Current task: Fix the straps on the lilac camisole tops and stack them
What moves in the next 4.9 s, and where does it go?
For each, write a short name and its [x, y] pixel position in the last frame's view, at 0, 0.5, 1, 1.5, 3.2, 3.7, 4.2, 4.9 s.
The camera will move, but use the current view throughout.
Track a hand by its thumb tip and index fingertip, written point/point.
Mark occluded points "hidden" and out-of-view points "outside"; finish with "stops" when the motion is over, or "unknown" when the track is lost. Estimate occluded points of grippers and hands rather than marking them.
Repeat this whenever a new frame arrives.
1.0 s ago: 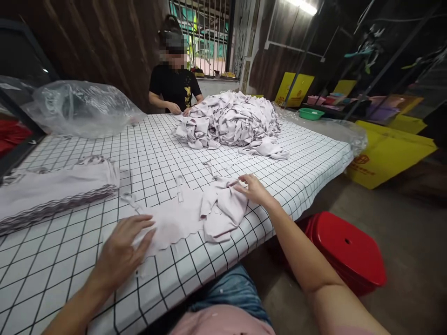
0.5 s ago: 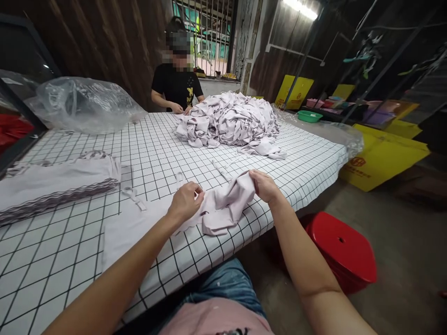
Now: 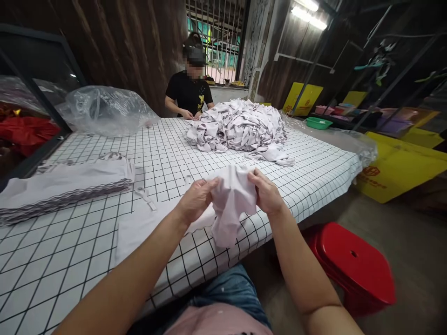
lilac camisole top: [232, 200] [214, 205] [187, 197] [181, 191] [184, 230] [165, 162] [177, 206] [177, 229]
left hand: [220, 176]/[229, 184] [222, 182]/[220, 182] [195, 159]/[196, 158] [137, 163]/[140, 170] [144, 213]/[135, 213] unknown
right hand: [249, 174]/[243, 177] [220, 167]/[219, 179] [207, 164]/[203, 168] [246, 165]/[243, 170] [223, 203]/[229, 203] [228, 154]/[229, 150] [226, 210]/[224, 212] [235, 229]/[225, 229]

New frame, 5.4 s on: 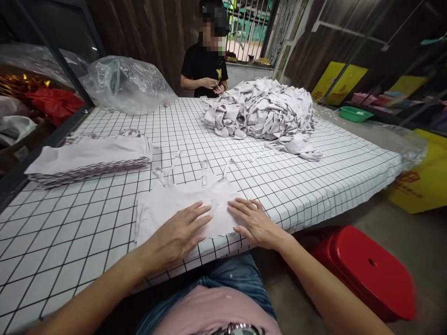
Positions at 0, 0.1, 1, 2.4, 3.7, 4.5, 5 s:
lilac camisole top: [192, 209] [193, 208] [195, 209] [200, 214] [199, 213] stops
left hand: [198, 236]/[209, 219] [204, 233]/[213, 214] [232, 199]/[237, 187] [229, 192]/[239, 183] [227, 180]/[226, 181] [221, 182]/[225, 184] [216, 201]/[210, 199]
right hand: [236, 230]/[228, 211] [240, 223]/[233, 206] [236, 185]/[238, 193] [236, 203]/[237, 207] [236, 182]/[233, 187] [218, 179]/[216, 179] [214, 190]/[214, 192]

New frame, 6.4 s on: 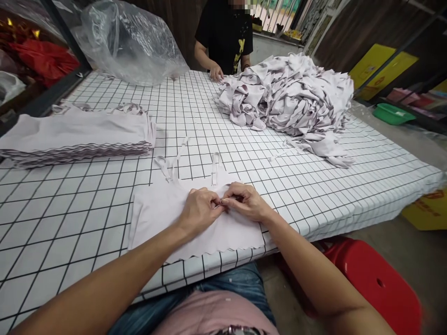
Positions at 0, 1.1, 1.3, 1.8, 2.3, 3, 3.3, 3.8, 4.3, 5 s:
lilac camisole top: [201, 221] [200, 223] [200, 223] [200, 223] [202, 220] [204, 220] [201, 222] [191, 222] [198, 227] [189, 222]
left hand: [223, 205]/[220, 210] [226, 205]/[222, 210] [225, 205]/[222, 210] [226, 204]/[222, 209] [229, 204]/[218, 212] [238, 213]/[235, 190] [194, 180]/[198, 182] [178, 184]/[164, 180] [171, 184]/[166, 184] [165, 178]/[167, 180]
right hand: [224, 201]/[224, 203] [227, 202]/[227, 206] [227, 201]/[229, 206] [230, 201]/[230, 202] [215, 155]/[225, 154] [234, 175]/[230, 155] [229, 185]/[225, 167] [166, 176]/[173, 175] [165, 229]/[144, 214] [173, 228]/[190, 228]

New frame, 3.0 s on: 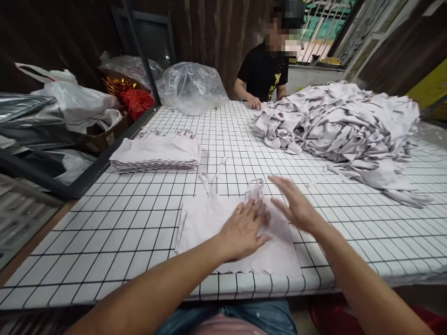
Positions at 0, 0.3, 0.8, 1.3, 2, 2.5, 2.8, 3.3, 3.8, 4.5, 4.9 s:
lilac camisole top: [237, 237] [237, 239] [226, 236] [232, 243] [227, 237] [228, 235] [226, 234] [228, 236] [232, 238] stops
left hand: [274, 238]/[271, 212] [234, 198]/[236, 199] [217, 198]/[206, 193] [212, 197]/[208, 197] [208, 192]/[209, 193] [209, 187]/[208, 187] [221, 194]/[220, 198] [217, 200]/[216, 203] [221, 223]/[215, 218] [216, 217]/[208, 225] [218, 217]/[211, 225]
right hand: [271, 197]/[268, 177] [267, 206]/[262, 188] [208, 190]/[214, 190] [221, 238]/[204, 221] [219, 238]/[232, 242] [223, 187]/[223, 196] [219, 189]/[225, 195] [221, 199]/[219, 199] [222, 209]/[222, 211] [218, 213]/[218, 215] [221, 213]/[220, 215]

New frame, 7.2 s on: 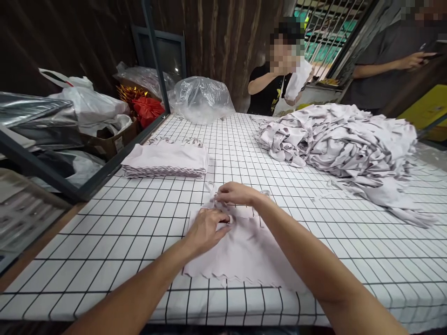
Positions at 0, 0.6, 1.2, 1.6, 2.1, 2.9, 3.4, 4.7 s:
lilac camisole top: [239, 249] [244, 250] [237, 249] [234, 240] [236, 237] [241, 235] [253, 281] [165, 149]
thin stack of lilac camisoles: hidden hidden hidden hidden [235, 246] [241, 242] [253, 286] [168, 156]
left hand: [231, 226]/[230, 226] [229, 225]/[234, 227] [223, 222]/[223, 224] [215, 212]/[213, 215] [192, 230]/[180, 230] [199, 244]/[187, 246] [186, 279]/[172, 286] [132, 148]/[123, 151]
right hand: [217, 199]/[222, 203] [238, 210]/[245, 218] [217, 180]/[212, 186] [218, 175]/[221, 184] [292, 253]/[301, 260] [286, 243]/[295, 248] [292, 256]/[308, 267] [199, 150]/[202, 150]

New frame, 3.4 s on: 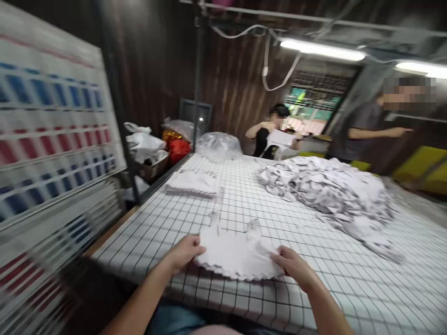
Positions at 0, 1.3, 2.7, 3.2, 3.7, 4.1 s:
lilac camisole top: [237, 254] [190, 177] [187, 181] stops
thin stack of lilac camisoles: [237, 261] [190, 181] hidden hidden hidden hidden
bunch of crumpled lilac camisoles: hidden hidden [274, 177] [257, 211] [280, 210] [285, 206]
left hand: [200, 249]/[191, 253] [170, 174]/[164, 175] [216, 190]/[219, 185] [244, 210]/[244, 203] [267, 209]/[272, 203] [255, 199]/[254, 201]
right hand: [264, 249]/[273, 256] [211, 179]/[212, 179] [270, 186]/[270, 183] [239, 233]/[241, 219] [264, 219]/[265, 214] [282, 199]/[282, 204]

